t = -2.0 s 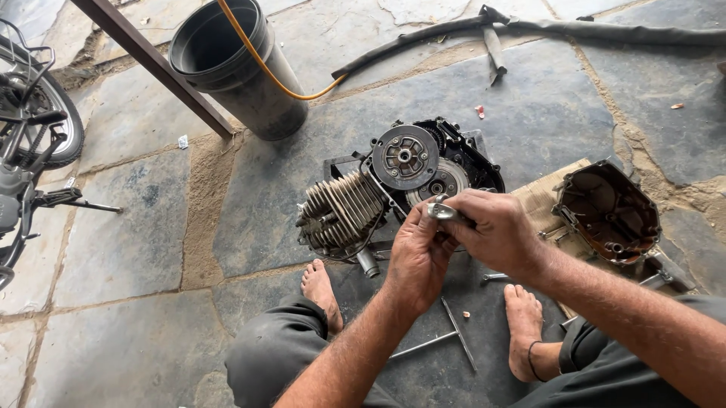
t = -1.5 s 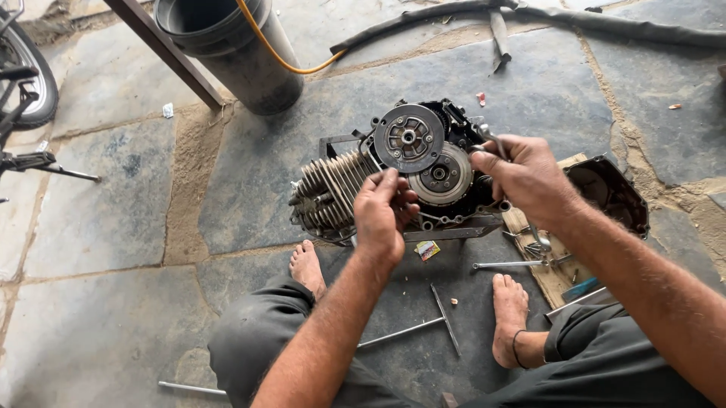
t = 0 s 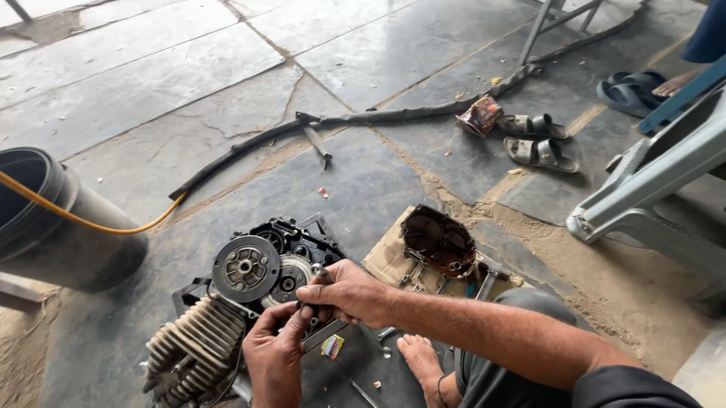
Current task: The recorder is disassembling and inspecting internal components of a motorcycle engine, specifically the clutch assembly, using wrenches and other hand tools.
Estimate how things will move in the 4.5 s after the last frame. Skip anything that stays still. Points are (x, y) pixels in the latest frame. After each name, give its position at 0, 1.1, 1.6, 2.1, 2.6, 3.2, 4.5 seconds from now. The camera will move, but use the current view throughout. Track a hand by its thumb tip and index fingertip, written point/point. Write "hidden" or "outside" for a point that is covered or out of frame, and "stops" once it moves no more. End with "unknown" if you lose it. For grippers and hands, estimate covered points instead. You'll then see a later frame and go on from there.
silver wrench: (322, 283) (569, 204) hidden hidden hidden hidden hidden
small round bearing: hidden hidden hidden hidden hidden (283, 338) (330, 275)
metal ring sleeve: hidden hidden hidden hidden hidden (283, 338) (330, 275)
left hand: (305, 310)/(302, 307) (217, 342)/(221, 345) (245, 352)/(242, 356) (257, 343)/(254, 345) (316, 343)/(319, 336) (234, 336)/(265, 317) (262, 314)/(260, 303)
right hand: (302, 290)/(312, 304) (585, 129)/(573, 146) (536, 290)/(536, 300) (393, 193)/(382, 168) (324, 355)/(295, 341) (327, 314)/(314, 315) (327, 291)/(325, 271)

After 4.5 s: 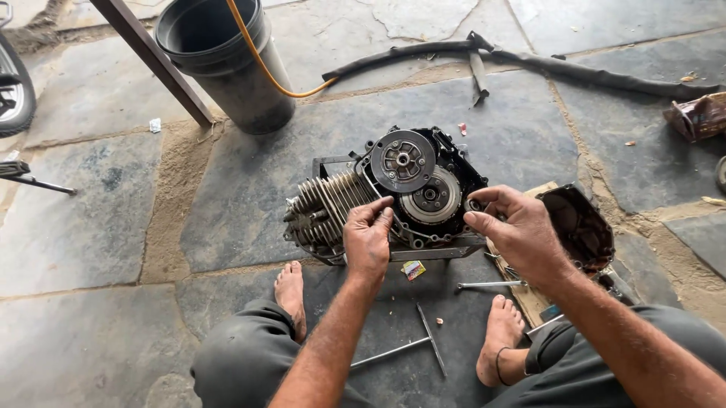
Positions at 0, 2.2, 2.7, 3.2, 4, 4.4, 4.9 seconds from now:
small round bearing: (475, 205) hidden hidden hidden (570, 153) (541, 165) (540, 164)
metal ring sleeve: (475, 205) hidden hidden hidden (570, 153) (541, 165) (540, 164)
left hand: (391, 209)/(391, 200) (382, 170)/(373, 157) (385, 172)/(379, 158) (389, 171)/(381, 158) (388, 178)/(370, 155) (388, 175)/(378, 158) (387, 165)/(385, 153)

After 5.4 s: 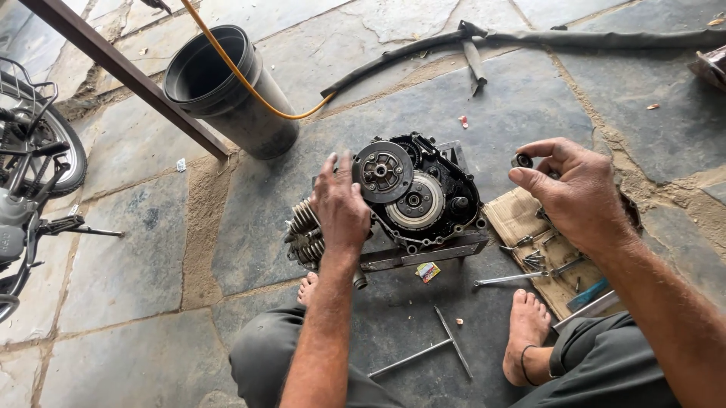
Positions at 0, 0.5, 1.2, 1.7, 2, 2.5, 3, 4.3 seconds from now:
small round bearing: (523, 161) (424, 185) (365, 178) (350, 179) (368, 182) (392, 160) hidden hidden
metal ring sleeve: (523, 161) (424, 185) (428, 175) (418, 173) (425, 168) (449, 161) (461, 157) (409, 199)
left hand: (356, 187)/(349, 155) (380, 193)/(373, 174) (355, 186)/(340, 161) (344, 185)/(329, 170) (360, 183)/(345, 165) (392, 167)/(385, 147) (380, 144)/(386, 136) (377, 210)/(408, 201)
right hand: (515, 174)/(522, 154) (419, 199)/(424, 172) (414, 185)/(415, 175) (425, 191)/(409, 162) (428, 181)/(418, 158) (448, 175)/(444, 150) (460, 173)/(455, 149) (413, 215)/(408, 180)

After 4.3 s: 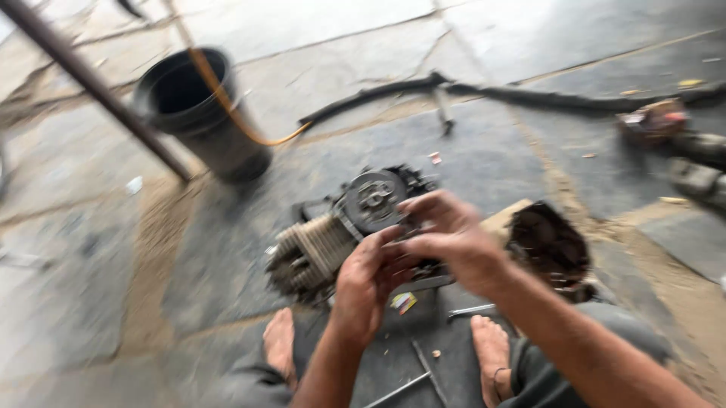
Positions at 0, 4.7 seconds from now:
metal ring sleeve: (408, 228) (342, 250)
left hand: (376, 238)/(405, 230) (322, 242)/(354, 246)
right hand: (414, 244)/(409, 209) outside

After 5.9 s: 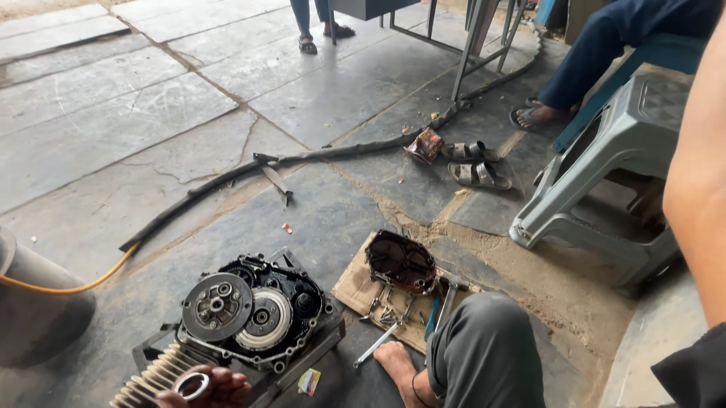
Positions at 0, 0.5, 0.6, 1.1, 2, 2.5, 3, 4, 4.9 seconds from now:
metal ring sleeve: (193, 385) (187, 384) (183, 389) (177, 387) (199, 373) (169, 342) (165, 366) (167, 393) (196, 365)
left hand: (161, 387)/(210, 366) (145, 403)/(199, 371) (146, 403)/(198, 372) (158, 389)/(179, 371) (166, 381)/(204, 360) (142, 365)/(177, 341) (166, 369)/(161, 354) (138, 395)/(165, 379) (192, 366)/(200, 347)

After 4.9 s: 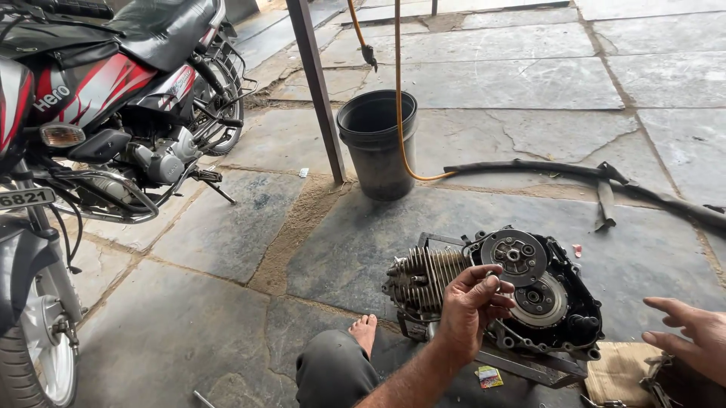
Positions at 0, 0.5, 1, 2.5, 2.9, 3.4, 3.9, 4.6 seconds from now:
metal ring sleeve: (491, 278) (472, 280) (464, 263) (477, 270) (474, 271) stops
left hand: (492, 276)/(499, 270) (454, 255)/(482, 276) (444, 248)/(472, 267) (474, 275)/(476, 259) (469, 276)/(472, 259) stops
right hand: (641, 336)/(649, 301) (645, 335)/(651, 300) (660, 338)/(664, 301) (625, 330)/(632, 297) stops

